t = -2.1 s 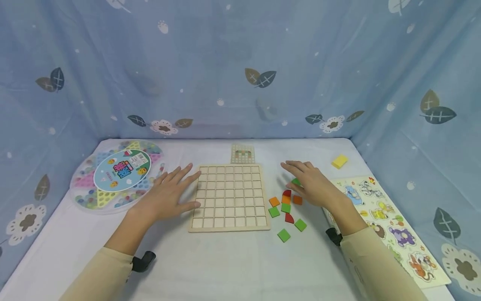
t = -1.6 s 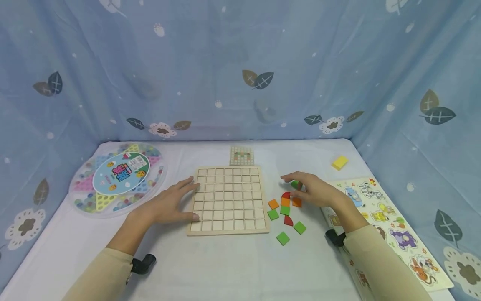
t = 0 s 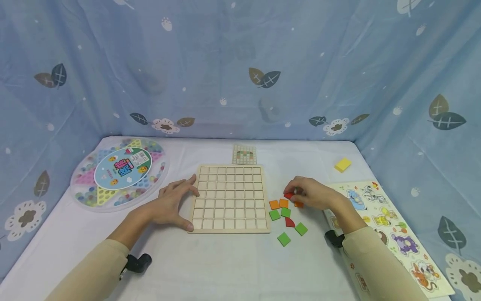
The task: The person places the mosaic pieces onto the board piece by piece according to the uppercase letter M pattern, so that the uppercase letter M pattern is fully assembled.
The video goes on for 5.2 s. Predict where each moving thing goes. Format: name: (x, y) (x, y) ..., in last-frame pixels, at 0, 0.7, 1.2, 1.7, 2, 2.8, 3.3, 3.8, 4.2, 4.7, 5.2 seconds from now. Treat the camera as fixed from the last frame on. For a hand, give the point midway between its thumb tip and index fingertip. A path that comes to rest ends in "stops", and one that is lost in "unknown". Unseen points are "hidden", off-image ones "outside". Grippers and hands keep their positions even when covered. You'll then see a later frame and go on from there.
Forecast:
red quarter-circle tile: (289, 195) (274, 185) (260, 179) (249, 175) (242, 173) (222, 174) (216, 176) (211, 179) (210, 181) stops
right hand: (290, 198) (276, 188) (262, 182) (251, 177) (244, 174) (223, 175) (217, 178) (212, 179) (210, 181) stops

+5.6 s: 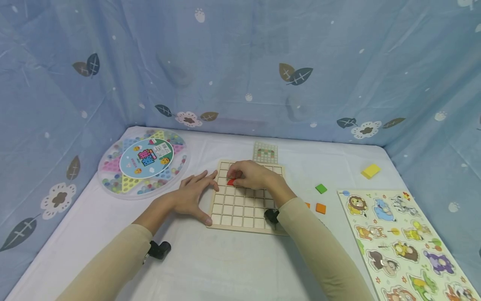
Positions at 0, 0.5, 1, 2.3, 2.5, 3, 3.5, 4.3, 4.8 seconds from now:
green square tile: (321, 189) (321, 189) (321, 189) (321, 189) (321, 189) (321, 189) (322, 189) (321, 186) (316, 177)
right hand: (232, 182) (240, 179) (259, 185) (306, 194) (313, 193) (319, 190) (324, 192) (322, 187) (316, 179)

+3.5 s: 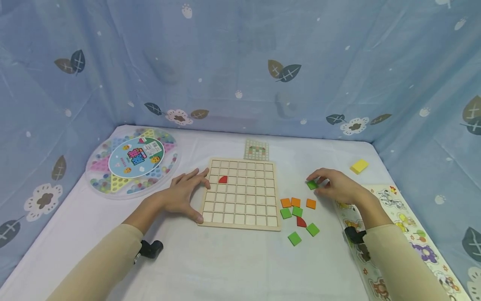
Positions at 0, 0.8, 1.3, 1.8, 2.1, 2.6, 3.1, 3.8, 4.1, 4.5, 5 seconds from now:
green square tile: (312, 185) (310, 182) (304, 173) (290, 169) (282, 167) (271, 167) (258, 168) (240, 170) (235, 171) (232, 174) (231, 177)
right hand: (314, 188) (311, 183) (305, 175) (293, 171) (285, 169) (273, 169) (260, 169) (242, 172) (236, 173) (232, 175) (230, 178)

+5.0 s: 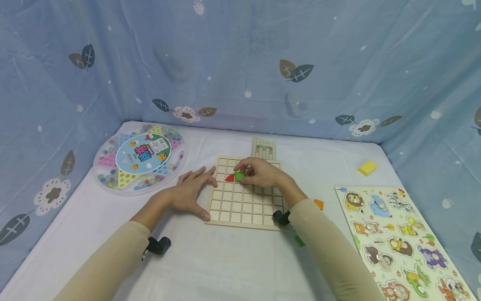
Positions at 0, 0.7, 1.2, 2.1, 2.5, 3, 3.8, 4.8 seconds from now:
right hand: (238, 177) (238, 178) (242, 177) (267, 182) (282, 186) (297, 193) (315, 201) (319, 206)

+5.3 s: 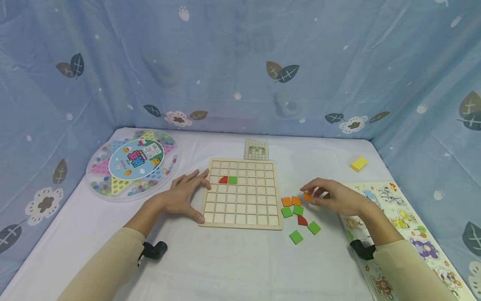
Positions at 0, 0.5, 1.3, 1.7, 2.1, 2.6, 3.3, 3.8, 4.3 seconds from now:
orange square tile: (307, 196) (300, 190) (277, 183) (266, 180) (258, 179) (247, 178) (240, 179) stops
right hand: (309, 198) (303, 193) (280, 186) (268, 182) (259, 180) (248, 180) (240, 179) stops

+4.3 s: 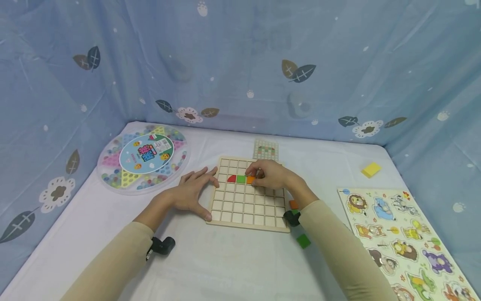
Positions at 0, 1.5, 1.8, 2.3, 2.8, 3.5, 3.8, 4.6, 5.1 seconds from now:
green square tile: (296, 215) (296, 215) (296, 215) (296, 215) (296, 215) (297, 216) (296, 214) (296, 195) (282, 188)
right hand: (250, 180) (268, 187) (276, 193) (286, 202) (295, 212) (298, 218) (297, 215) (299, 198) (285, 193)

